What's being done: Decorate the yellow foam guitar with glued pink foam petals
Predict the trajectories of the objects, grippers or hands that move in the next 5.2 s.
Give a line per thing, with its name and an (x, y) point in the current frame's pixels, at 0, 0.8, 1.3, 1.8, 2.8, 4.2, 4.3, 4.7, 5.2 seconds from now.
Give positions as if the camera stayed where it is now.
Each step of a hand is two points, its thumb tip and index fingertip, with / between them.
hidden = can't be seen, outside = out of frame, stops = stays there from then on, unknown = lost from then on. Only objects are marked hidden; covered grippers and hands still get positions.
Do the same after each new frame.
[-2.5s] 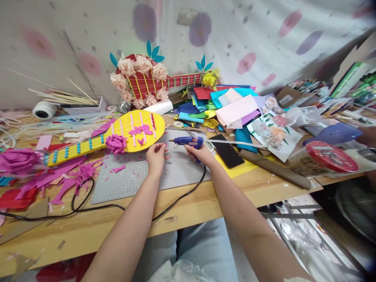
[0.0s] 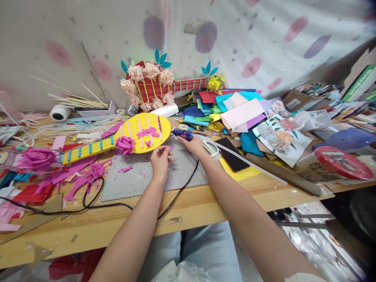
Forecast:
small pink foam petal: (170, 147) (163, 148) (158, 143) (155, 147) (149, 147) stops
left hand: (171, 147)/(167, 147) (160, 147)/(157, 148) (156, 148)/(151, 147) unknown
right hand: (178, 138)/(182, 142) (164, 149)/(167, 148) (158, 143)/(160, 143) (157, 149)/(157, 146) (152, 152)/(154, 147) (151, 152)/(152, 148) unknown

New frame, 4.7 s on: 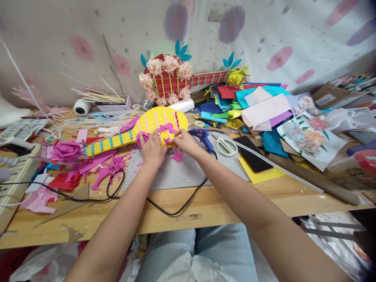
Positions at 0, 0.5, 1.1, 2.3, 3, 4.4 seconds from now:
left hand: (165, 143)/(161, 129) (165, 142)/(161, 128) (163, 142)/(160, 129) (164, 143)/(157, 127) (164, 140)/(158, 125) (171, 127)/(168, 128)
right hand: (174, 140)/(174, 137) (173, 138)/(172, 138) (171, 140)/(169, 138) (175, 143)/(176, 137) (185, 149)/(186, 149) (212, 138)/(215, 147)

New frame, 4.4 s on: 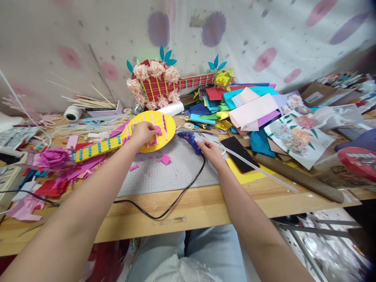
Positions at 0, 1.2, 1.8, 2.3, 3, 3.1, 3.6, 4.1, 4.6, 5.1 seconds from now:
blue hot glue gun: (189, 137) (189, 137) (195, 137) (199, 141) (196, 146) stops
small pink foam petal: (154, 128) (152, 130) (176, 136) (178, 150) stops
left hand: (159, 131)/(156, 132) (152, 130)/(150, 128) (176, 140)/(174, 134) (177, 150)/(174, 147) stops
right hand: (197, 141)/(202, 149) (188, 145)/(190, 142) (189, 144)/(192, 144) (195, 146)/(199, 153) (194, 150)/(201, 157) stops

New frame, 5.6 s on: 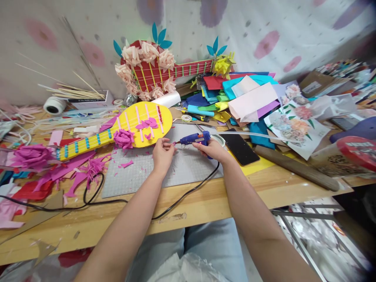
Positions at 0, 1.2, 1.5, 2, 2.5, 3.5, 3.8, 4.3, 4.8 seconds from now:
small pink foam petal: (174, 144) (172, 141) (166, 141) (162, 141) (161, 138) (154, 134) (156, 128) (147, 125) (144, 125)
left hand: (174, 144)/(169, 141) (174, 140)/(166, 134) (167, 143)/(163, 131) (161, 146)/(163, 131) (158, 145)/(162, 127) (151, 138)/(149, 115) (139, 129)/(134, 110) (130, 134)/(131, 115) (139, 140)/(143, 121)
right hand: (192, 144)/(201, 152) (185, 138)/(192, 140) (193, 155)/(202, 152) (163, 143)/(166, 133) (160, 143)/(160, 133) (153, 140)/(154, 132) (156, 129)/(160, 124) (152, 130)/(150, 126) (152, 134)/(149, 130)

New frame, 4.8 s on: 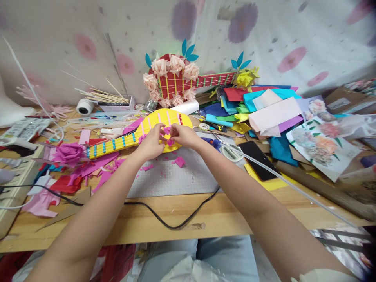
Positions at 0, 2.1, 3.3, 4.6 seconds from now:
left hand: (162, 145)/(167, 127) (164, 143)/(167, 124) (168, 149)/(180, 133) (157, 128)/(153, 121)
right hand: (174, 140)/(172, 136) (179, 140)/(182, 133) (200, 159)/(197, 151) (200, 158)/(197, 153)

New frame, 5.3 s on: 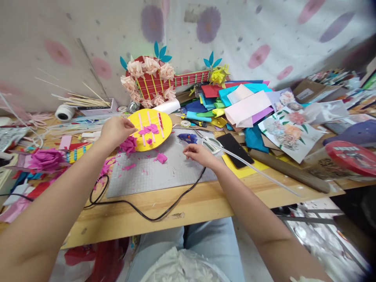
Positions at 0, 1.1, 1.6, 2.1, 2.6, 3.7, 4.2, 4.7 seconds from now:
blue hot glue gun: (189, 138) (190, 139) (190, 139) (204, 132) (195, 148) (193, 148) stops
small pink foam petal: hidden (153, 126) (152, 124) (185, 154) (173, 154) stops
left hand: (136, 129)/(134, 130) (152, 129)/(156, 125) (151, 128)/(153, 120) (184, 155)/(181, 149) (174, 155)/(167, 152) stops
right hand: (186, 154)/(184, 154) (187, 146)/(190, 146) (187, 146)/(190, 145) (197, 136)/(199, 137) (193, 151)/(197, 157) (191, 152)/(199, 160) stops

